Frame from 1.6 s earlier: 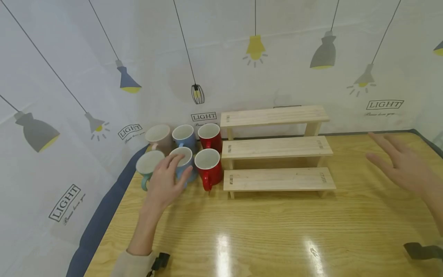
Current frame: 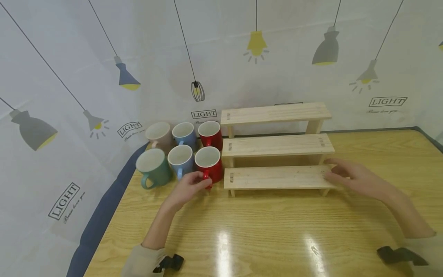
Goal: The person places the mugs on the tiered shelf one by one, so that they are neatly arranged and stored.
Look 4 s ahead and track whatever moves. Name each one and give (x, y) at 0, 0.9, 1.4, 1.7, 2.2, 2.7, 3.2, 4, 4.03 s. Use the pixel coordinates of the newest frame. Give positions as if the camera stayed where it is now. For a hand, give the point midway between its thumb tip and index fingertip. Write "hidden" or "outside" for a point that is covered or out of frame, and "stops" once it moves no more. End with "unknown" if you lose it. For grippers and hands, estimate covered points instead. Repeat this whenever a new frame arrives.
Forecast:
red mug: (209, 165) (207, 165) (206, 162) (200, 153) (204, 144) (220, 134) (240, 121) (273, 103) (274, 103)
left hand: (212, 179) (202, 175) (199, 170) (194, 166) (195, 159) (205, 148) (222, 135) (254, 116) (255, 116)

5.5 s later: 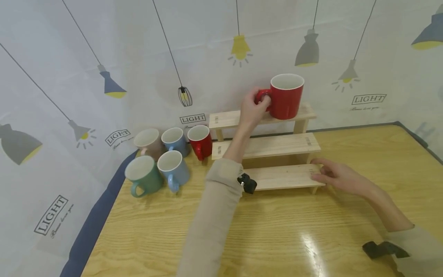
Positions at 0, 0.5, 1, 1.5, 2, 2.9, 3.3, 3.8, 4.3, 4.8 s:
left hand: (265, 101) (271, 98) (271, 97) (271, 98) (266, 96) (237, 106) (218, 116) (206, 127) (201, 141) (201, 147)

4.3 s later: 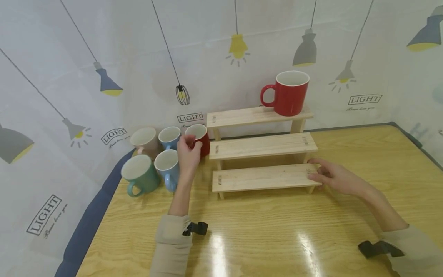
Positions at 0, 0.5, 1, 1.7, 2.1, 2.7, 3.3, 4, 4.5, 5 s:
red mug: (199, 138) (199, 138) (199, 138) (198, 138) (198, 139) (196, 133) (186, 123) (190, 115) (203, 110) (216, 105)
left hand: (199, 140) (198, 146) (201, 150) (203, 149) (201, 149) (196, 142) (183, 135) (184, 128) (193, 121) (204, 115)

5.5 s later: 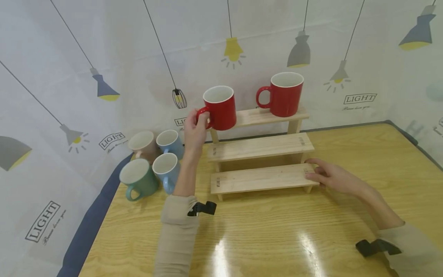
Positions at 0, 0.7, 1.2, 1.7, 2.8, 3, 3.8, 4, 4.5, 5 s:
red mug: (220, 108) (225, 104) (230, 103) stops
left hand: (208, 116) (210, 108) (215, 104) (217, 103) (205, 109) (202, 114) (191, 139) (187, 145) (178, 158) (168, 171)

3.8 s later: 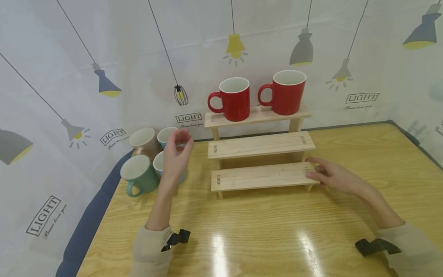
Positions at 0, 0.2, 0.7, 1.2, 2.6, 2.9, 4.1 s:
light blue mug: (159, 164) (159, 164) (159, 164) (159, 164) (170, 166) (170, 166) (171, 156)
left hand: (193, 137) (188, 143) (179, 156) (169, 168) (176, 180) (173, 178) (167, 166)

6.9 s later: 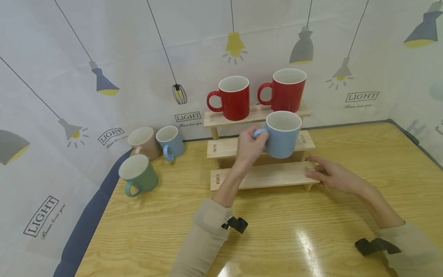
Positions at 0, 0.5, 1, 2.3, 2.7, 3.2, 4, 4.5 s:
light blue mug: (282, 134) (287, 130) (291, 129) stops
left hand: (259, 138) (265, 134) (268, 132) (261, 132) (248, 135) (228, 141) (185, 146) (173, 147)

